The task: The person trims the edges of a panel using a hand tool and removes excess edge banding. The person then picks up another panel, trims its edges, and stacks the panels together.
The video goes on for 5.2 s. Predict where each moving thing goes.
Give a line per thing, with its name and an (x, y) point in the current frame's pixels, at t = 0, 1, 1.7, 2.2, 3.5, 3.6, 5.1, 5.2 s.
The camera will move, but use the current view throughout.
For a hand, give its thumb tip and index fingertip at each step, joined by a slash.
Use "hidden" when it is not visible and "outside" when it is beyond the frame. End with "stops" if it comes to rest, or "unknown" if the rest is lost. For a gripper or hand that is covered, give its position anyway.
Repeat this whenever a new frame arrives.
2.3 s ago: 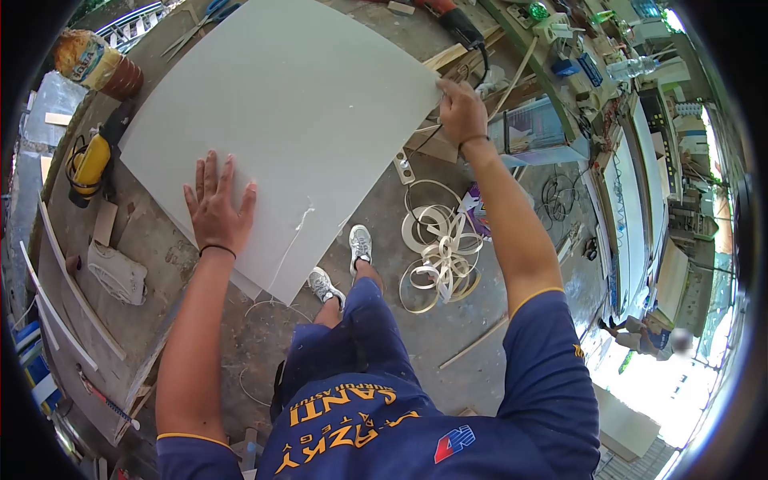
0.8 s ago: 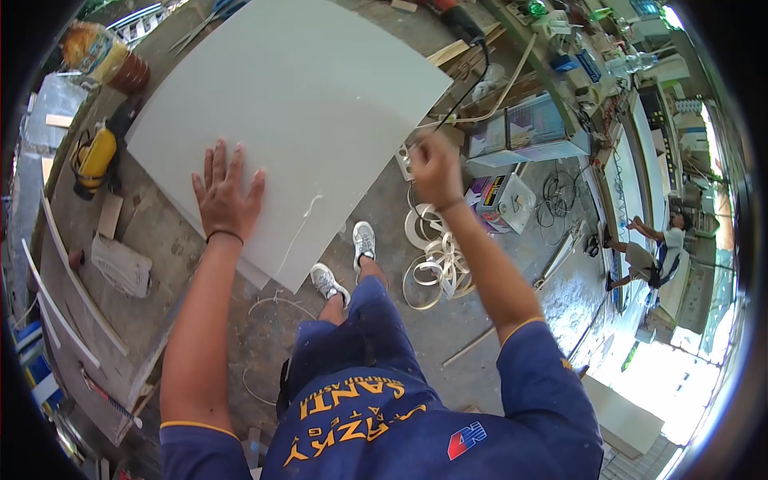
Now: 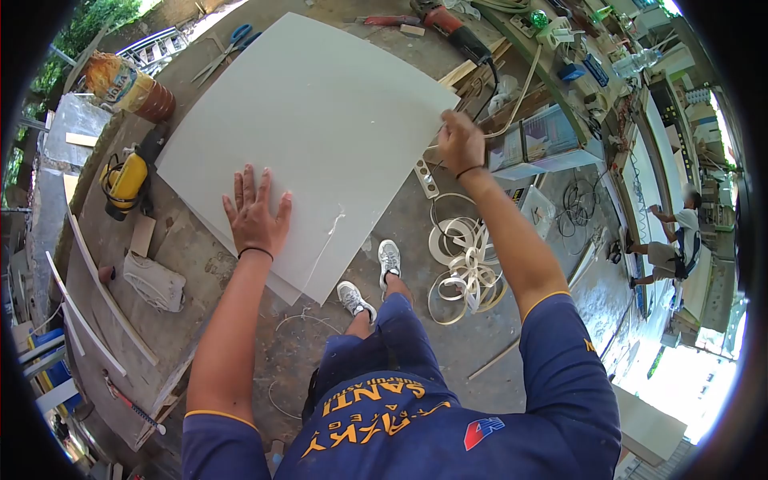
thin metal scraper blade: (443, 119) (452, 315) (467, 199) (409, 30) hidden hidden hidden hidden
left hand: (284, 196)/(265, 169) (361, 329)/(365, 308) (361, 257)/(368, 234) (344, 310)/(322, 298) (340, 391)/(345, 385) (356, 430)/(361, 422) unknown
right hand: (445, 127)/(443, 117) (449, 321)/(450, 308) (470, 204)/(471, 199) (409, 46)/(410, 36) (427, 216)/(422, 208) (429, 279)/(425, 271) unknown

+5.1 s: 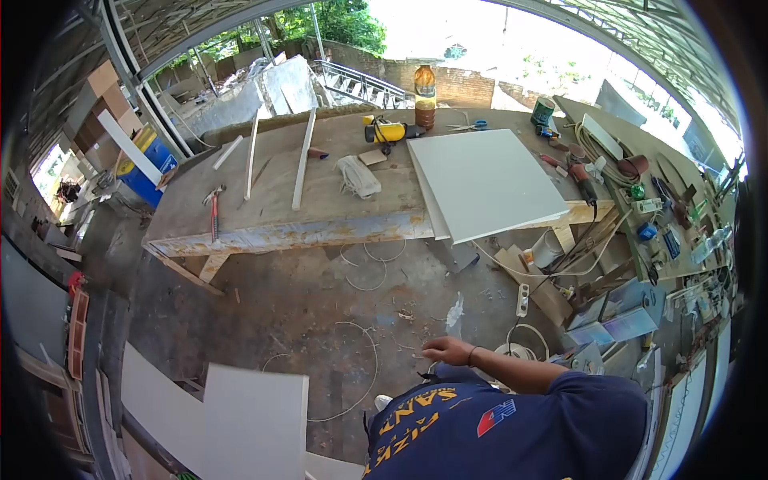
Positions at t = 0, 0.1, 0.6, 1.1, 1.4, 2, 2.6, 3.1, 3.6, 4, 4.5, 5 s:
white square panel: hidden (258, 399) (428, 206) (478, 195) (474, 196) (476, 204) (474, 209) stops
small white edge trimmer block: (560, 172) (560, 172) (560, 172) (560, 172) (560, 172) (560, 172) (562, 168) (575, 218) stops

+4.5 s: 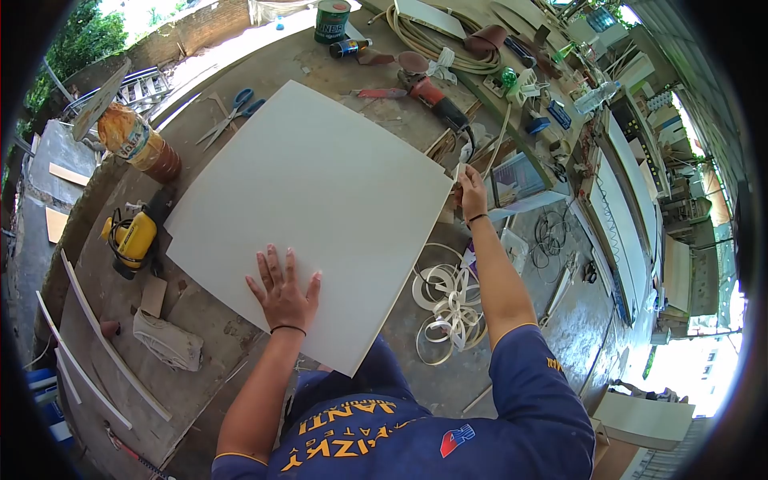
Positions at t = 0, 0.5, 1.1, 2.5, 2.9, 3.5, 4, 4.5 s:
small white edge trimmer block: (460, 174) (459, 173) (462, 174) (414, 271) (389, 323) (365, 361) (380, 391) (374, 376)
right hand: (461, 172)/(460, 167) (461, 175)/(463, 165) (458, 177)/(463, 167) (406, 283)/(420, 267) (380, 335)/(395, 317) (356, 377)/(370, 358) (366, 403)/(373, 387) (351, 394)/(366, 375)

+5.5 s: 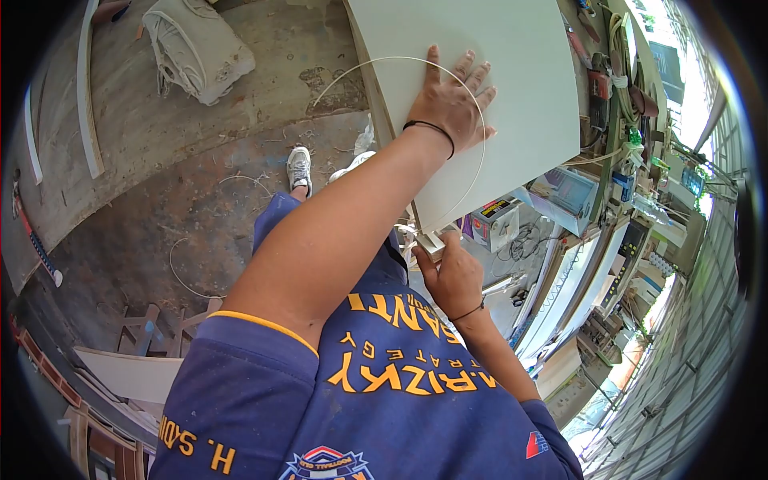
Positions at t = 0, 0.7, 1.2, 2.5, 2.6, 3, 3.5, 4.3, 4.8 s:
small white edge trimmer block: (430, 242) (425, 240) (416, 251) (552, 78) stops
thin metal scraper blade: hidden hidden hidden (570, 68) (566, 67) (586, 78) (584, 163) (550, 162) (564, 163)
long curled strip of edge banding: (420, 59) (420, 59) (420, 59) (336, 80) (324, 80) (255, 268) hidden hidden hidden
right hand: (416, 250)/(439, 242) (411, 246)/(435, 238) (407, 256)/(428, 247) (575, 77)/(578, 70) (571, 79)/(572, 74) (585, 85)/(585, 78) (585, 168)/(583, 162) (554, 172)/(556, 172) (568, 170)/(569, 169)

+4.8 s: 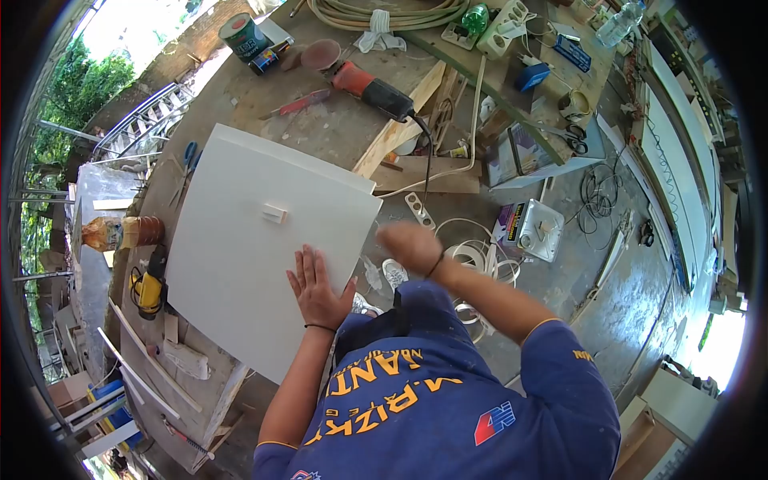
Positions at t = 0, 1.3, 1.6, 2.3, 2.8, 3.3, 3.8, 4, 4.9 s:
thin metal scraper blade: (376, 234) (398, 175) (359, 240) (361, 229) (345, 261) (375, 208) (387, 173) (367, 219) (382, 190)
right hand: (386, 233)/(386, 230) (398, 197)/(397, 194) (375, 245)/(373, 241) (381, 232)/(376, 226) (368, 254)/(369, 252) (384, 217)/(384, 216) (407, 186)/(407, 183) (382, 221)/(384, 218) (391, 203)/(392, 203)

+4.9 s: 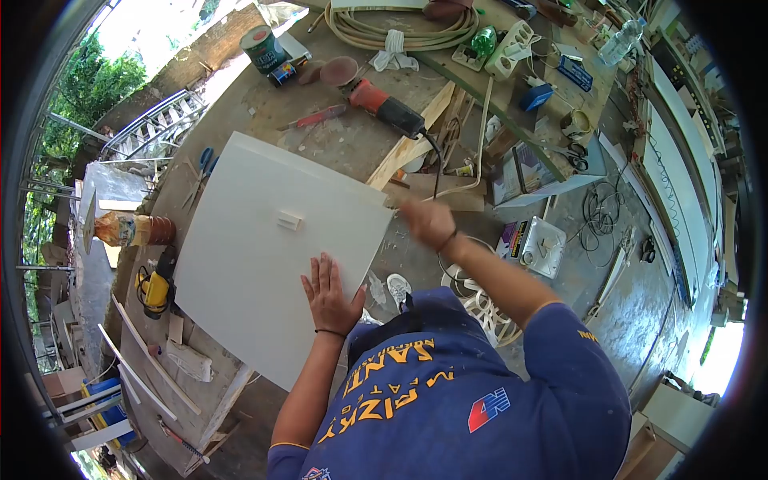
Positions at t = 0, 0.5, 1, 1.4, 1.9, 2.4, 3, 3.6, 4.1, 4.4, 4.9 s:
thin metal scraper blade: (394, 203) (367, 251) (425, 197) (458, 219) (387, 210) (352, 283) (327, 363) (381, 208) (297, 410) (339, 299) (298, 403)
right hand: (402, 215)/(403, 215) (387, 244)/(387, 242) (427, 208)/(427, 200) (459, 219)/(453, 209) (398, 220)/(393, 210) (359, 291)/(352, 282) (335, 374)/(331, 366) (389, 220)/(385, 211) (308, 407)/(305, 405) (347, 314)/(339, 306) (310, 404)/(302, 400)

